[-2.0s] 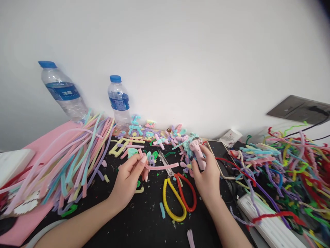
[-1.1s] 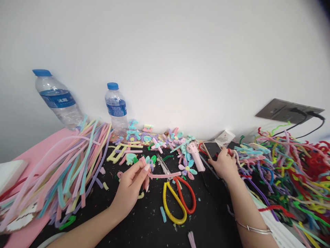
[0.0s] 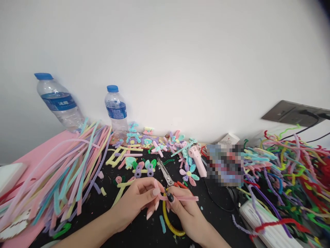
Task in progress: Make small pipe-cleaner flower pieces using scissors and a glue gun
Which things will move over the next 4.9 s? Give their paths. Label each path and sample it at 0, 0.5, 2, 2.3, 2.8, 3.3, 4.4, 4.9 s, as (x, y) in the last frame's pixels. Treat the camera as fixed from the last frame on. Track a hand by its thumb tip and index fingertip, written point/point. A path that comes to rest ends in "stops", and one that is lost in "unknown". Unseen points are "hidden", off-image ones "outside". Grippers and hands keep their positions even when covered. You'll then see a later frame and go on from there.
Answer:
pink pipe cleaner: (174, 198) (176, 201) (174, 191) (172, 192) (172, 194) (174, 186) (171, 192) (170, 191)
left hand: (161, 186)/(161, 196) (163, 194)/(158, 207) (165, 190)/(166, 197) (166, 197)/(162, 203) (164, 194)/(160, 202) (165, 194)/(168, 189) (161, 195)/(163, 193) (161, 197)/(162, 196)
right hand: (170, 195)/(172, 212) (170, 198)/(172, 216) (172, 190)/(173, 194) (168, 195)/(171, 197) (166, 195)/(168, 198) (172, 186)/(173, 195) (169, 191)/(171, 202) (168, 191)/(168, 201)

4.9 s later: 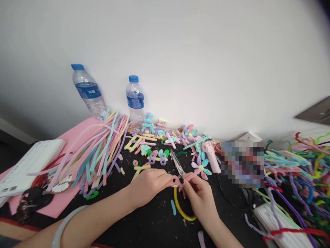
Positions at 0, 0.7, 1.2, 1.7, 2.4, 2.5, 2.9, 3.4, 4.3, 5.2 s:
left hand: (174, 183)/(174, 183) (176, 184)/(175, 187) (180, 182)/(177, 187) (180, 187)/(177, 193) (178, 179)/(173, 192) (177, 177)/(171, 189) (179, 186)/(168, 194) (176, 178)/(180, 175) (179, 183)/(175, 194) (175, 184)/(177, 185)
right hand: (181, 179)/(180, 188) (181, 178)/(183, 191) (184, 177)/(184, 186) (183, 180)/(183, 189) (182, 179)/(181, 184) (184, 178)/(183, 184) (184, 182)/(183, 189) (189, 175)/(188, 182) (182, 181)/(184, 185) (185, 180)/(187, 193)

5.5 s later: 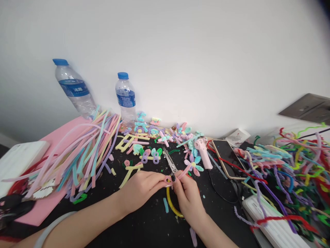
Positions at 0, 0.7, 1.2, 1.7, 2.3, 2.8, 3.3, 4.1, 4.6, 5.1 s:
left hand: (166, 183)/(169, 182) (167, 184)/(169, 185) (167, 184)/(172, 184) (165, 181)/(171, 181) (168, 179)/(172, 178) (166, 178)/(167, 177) (165, 180)/(167, 181) (165, 180)/(169, 176) (170, 181)/(170, 177) (168, 183)/(169, 189)
right hand: (174, 177)/(175, 189) (174, 177)/(175, 191) (174, 176)/(175, 190) (175, 175)/(175, 189) (176, 172)/(175, 180) (173, 174)/(174, 182) (172, 175)/(173, 184) (172, 176)/(172, 182) (173, 175)/(178, 180) (171, 180)/(174, 184)

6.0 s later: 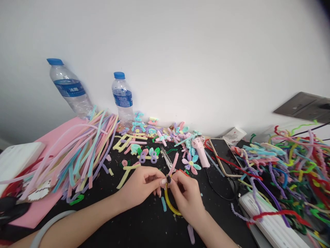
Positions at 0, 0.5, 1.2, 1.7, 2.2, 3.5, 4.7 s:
pink pipe cleaner: (171, 174) (173, 176) (173, 176) (175, 173) (182, 171) (178, 169) (171, 175)
left hand: (167, 181)/(165, 188) (170, 188)/(166, 195) (171, 186)/(168, 193) (172, 187)/(168, 194) (154, 157)/(159, 164) (133, 142)/(134, 149) (141, 155)/(144, 157)
right hand: (170, 179)/(173, 191) (169, 182)/(166, 194) (170, 179)/(172, 192) (172, 177)/(171, 190) (180, 171)/(177, 184) (178, 167)/(177, 179) (167, 174)/(169, 178)

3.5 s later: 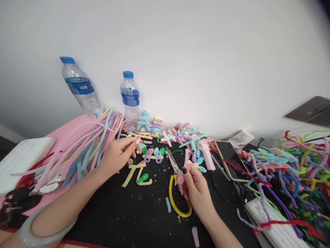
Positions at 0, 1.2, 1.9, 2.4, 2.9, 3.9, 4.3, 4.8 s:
pink pipe cleaner: (184, 171) (177, 176) (147, 169) (143, 171) (159, 158) (154, 180) (158, 174) (159, 171)
left hand: (140, 142)/(140, 148) (148, 155)/(150, 156) (139, 149)/(135, 158) (137, 147)/(132, 156) (152, 159)/(152, 165) (146, 156)/(133, 166) (153, 165)/(157, 158) (154, 167)/(155, 176)
right hand: (184, 169)/(183, 181) (173, 175)/(175, 179) (152, 171)/(152, 176) (149, 170)/(151, 175) (159, 158)/(163, 160) (166, 184)/(163, 193) (168, 176)/(164, 181) (169, 173)/(165, 178)

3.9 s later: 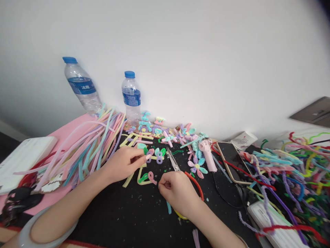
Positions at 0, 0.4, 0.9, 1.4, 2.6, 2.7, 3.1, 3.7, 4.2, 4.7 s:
pink pipe cleaner: (154, 181) (159, 175) (160, 172) (160, 174) (156, 150) (148, 143) (139, 133) (148, 141) (156, 152) (154, 159)
scissors with yellow and red handles: (180, 178) (180, 178) (180, 178) (180, 178) (180, 178) (180, 178) (181, 182) (187, 179) (177, 182) (178, 182)
left hand: (146, 157)/(134, 166) (154, 165)/(158, 159) (155, 168)/(156, 177) (161, 173)/(159, 181) (151, 153)/(151, 160) (146, 147)/(146, 152) (138, 140)/(136, 147) (145, 147)/(145, 153) (152, 157)/(152, 165) (155, 161)/(154, 170)
right hand: (166, 185)/(164, 194) (168, 177)/(165, 182) (170, 174)/(165, 179) (170, 173)/(166, 179) (176, 174)/(180, 165) (180, 183)/(182, 172) (188, 193)/(185, 185) (183, 182)/(190, 181) (173, 186)/(182, 186) (173, 185)/(184, 188)

